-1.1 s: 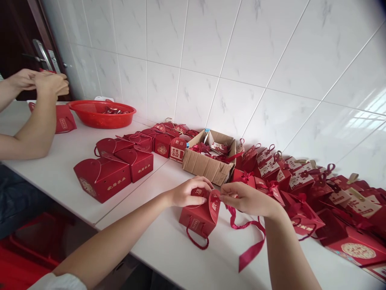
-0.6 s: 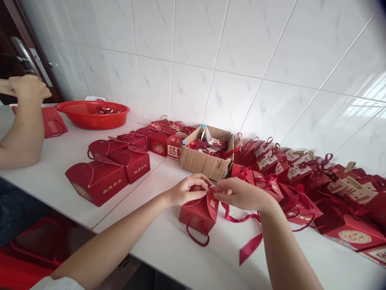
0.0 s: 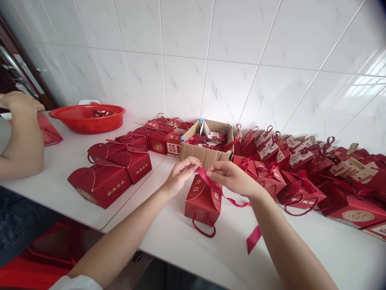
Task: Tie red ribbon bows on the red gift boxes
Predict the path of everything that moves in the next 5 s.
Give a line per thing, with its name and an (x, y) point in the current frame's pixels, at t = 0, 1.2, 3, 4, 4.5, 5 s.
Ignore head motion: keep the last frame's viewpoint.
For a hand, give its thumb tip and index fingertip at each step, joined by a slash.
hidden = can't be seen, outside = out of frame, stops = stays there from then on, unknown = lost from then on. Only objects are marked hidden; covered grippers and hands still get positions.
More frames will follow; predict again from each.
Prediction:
red satin ribbon: (224, 196) (222, 206) (216, 193) (224, 185) (230, 183) (230, 183)
left hand: (199, 168)/(201, 171) (193, 188)/(198, 173) (173, 169)/(168, 170) (199, 175)/(195, 179) (200, 177)/(190, 186) (198, 149)/(193, 161)
right hand: (208, 172)/(210, 179) (206, 181)/(220, 183) (230, 206)/(236, 206) (252, 186)/(268, 194) (271, 176)/(279, 183) (272, 148)/(268, 160)

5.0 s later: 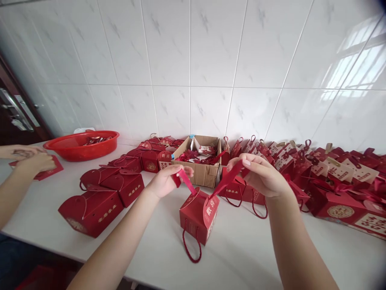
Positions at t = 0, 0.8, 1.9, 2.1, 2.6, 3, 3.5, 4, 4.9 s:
small red gift box with cord handle: (198, 216) (200, 214) (209, 215) (214, 219) (213, 221) (211, 221) (208, 221) (200, 222) (199, 224)
red satin ribbon: (212, 194) (214, 174) (219, 172) (227, 173) (225, 179) (221, 179) (215, 182) (209, 182) (206, 173)
left hand: (183, 166)/(181, 177) (201, 157)/(206, 155) (215, 169)/(216, 164) (211, 162)/(211, 159) (204, 152)/(202, 149) (199, 145)/(198, 154) (190, 141)/(190, 149) (186, 140)/(185, 146) (215, 162)/(214, 150)
right hand: (240, 160)/(240, 170) (237, 150)/(223, 149) (235, 159)/(238, 149) (236, 159)/(239, 149) (237, 158)/(239, 149) (234, 160)/(237, 150) (230, 162)/(232, 154) (230, 160)/(231, 154) (217, 164)/(215, 165)

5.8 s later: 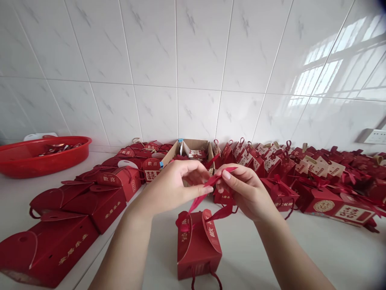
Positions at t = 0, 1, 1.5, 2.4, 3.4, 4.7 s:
red satin ribbon: (209, 193) (200, 187) (197, 225) (202, 231) (203, 243) (219, 243)
left hand: (214, 184)/(213, 182) (171, 204)/(173, 193) unknown
right hand: (224, 174)/(217, 178) (229, 182)/(222, 183) (258, 224)/(256, 219) (212, 217)/(224, 233) (234, 243)/(235, 249) (225, 237)/(221, 233)

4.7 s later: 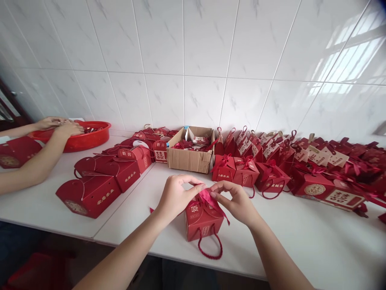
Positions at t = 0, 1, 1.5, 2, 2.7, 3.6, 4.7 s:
red satin ribbon: (205, 197) (204, 199) (199, 202) (193, 199) (199, 192) stops
left hand: (205, 186)/(205, 188) (208, 185)/(206, 182) (194, 185)/(188, 184) (190, 192)/(184, 209) (202, 194)/(201, 189) (195, 197)/(197, 198) (194, 194)/(196, 188)
right hand: (210, 194)/(208, 193) (205, 193)/(205, 194) (202, 199)/(202, 198) (201, 193)/(201, 200) (200, 194)/(202, 207) (203, 198)/(199, 201) (202, 195)/(200, 207)

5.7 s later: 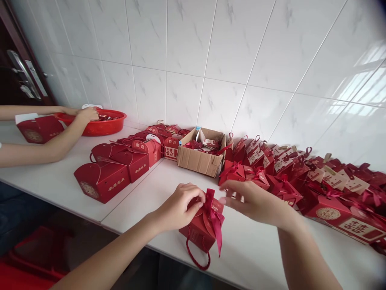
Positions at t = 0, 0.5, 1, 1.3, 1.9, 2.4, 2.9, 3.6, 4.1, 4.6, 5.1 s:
red satin ribbon: (212, 211) (211, 217) (205, 217) (203, 216) (202, 218) (201, 218) (207, 208) (199, 218) (204, 212) (207, 208) (207, 207)
left hand: (199, 202)/(203, 206) (196, 202)/(199, 208) (200, 201)/(198, 204) (201, 200)/(200, 205) (200, 188)/(194, 200) (201, 198)/(203, 202) (203, 197)/(205, 196) (200, 194)/(202, 198) (194, 191)/(197, 187) (208, 203)/(207, 205) (206, 206)/(205, 207)
right hand: (220, 202)/(218, 198) (208, 208)/(205, 205) (208, 207)/(205, 207) (214, 207)/(203, 212) (218, 210)/(198, 217) (218, 211)/(197, 219) (218, 201)/(205, 200) (223, 211)/(199, 220) (218, 202)/(205, 204) (214, 189)/(208, 189) (214, 188)/(208, 187)

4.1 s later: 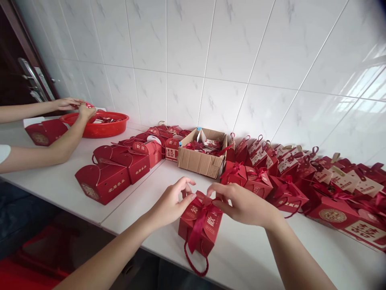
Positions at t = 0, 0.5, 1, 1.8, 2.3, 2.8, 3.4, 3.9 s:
red satin ribbon: (203, 215) (205, 210) (206, 209) (200, 212) (199, 212) (199, 211) (202, 208) (204, 205)
left hand: (193, 193)/(196, 189) (207, 205)/(206, 207) (205, 209)/(204, 209) (194, 197)/(190, 208) (192, 198)/(192, 204) (191, 196)/(191, 201) (179, 197)/(176, 199) (185, 214)/(182, 204)
right hand: (218, 205)/(203, 207) (213, 191)/(207, 191) (213, 190)/(208, 189) (213, 205)/(201, 210) (214, 208)/(199, 211) unknown

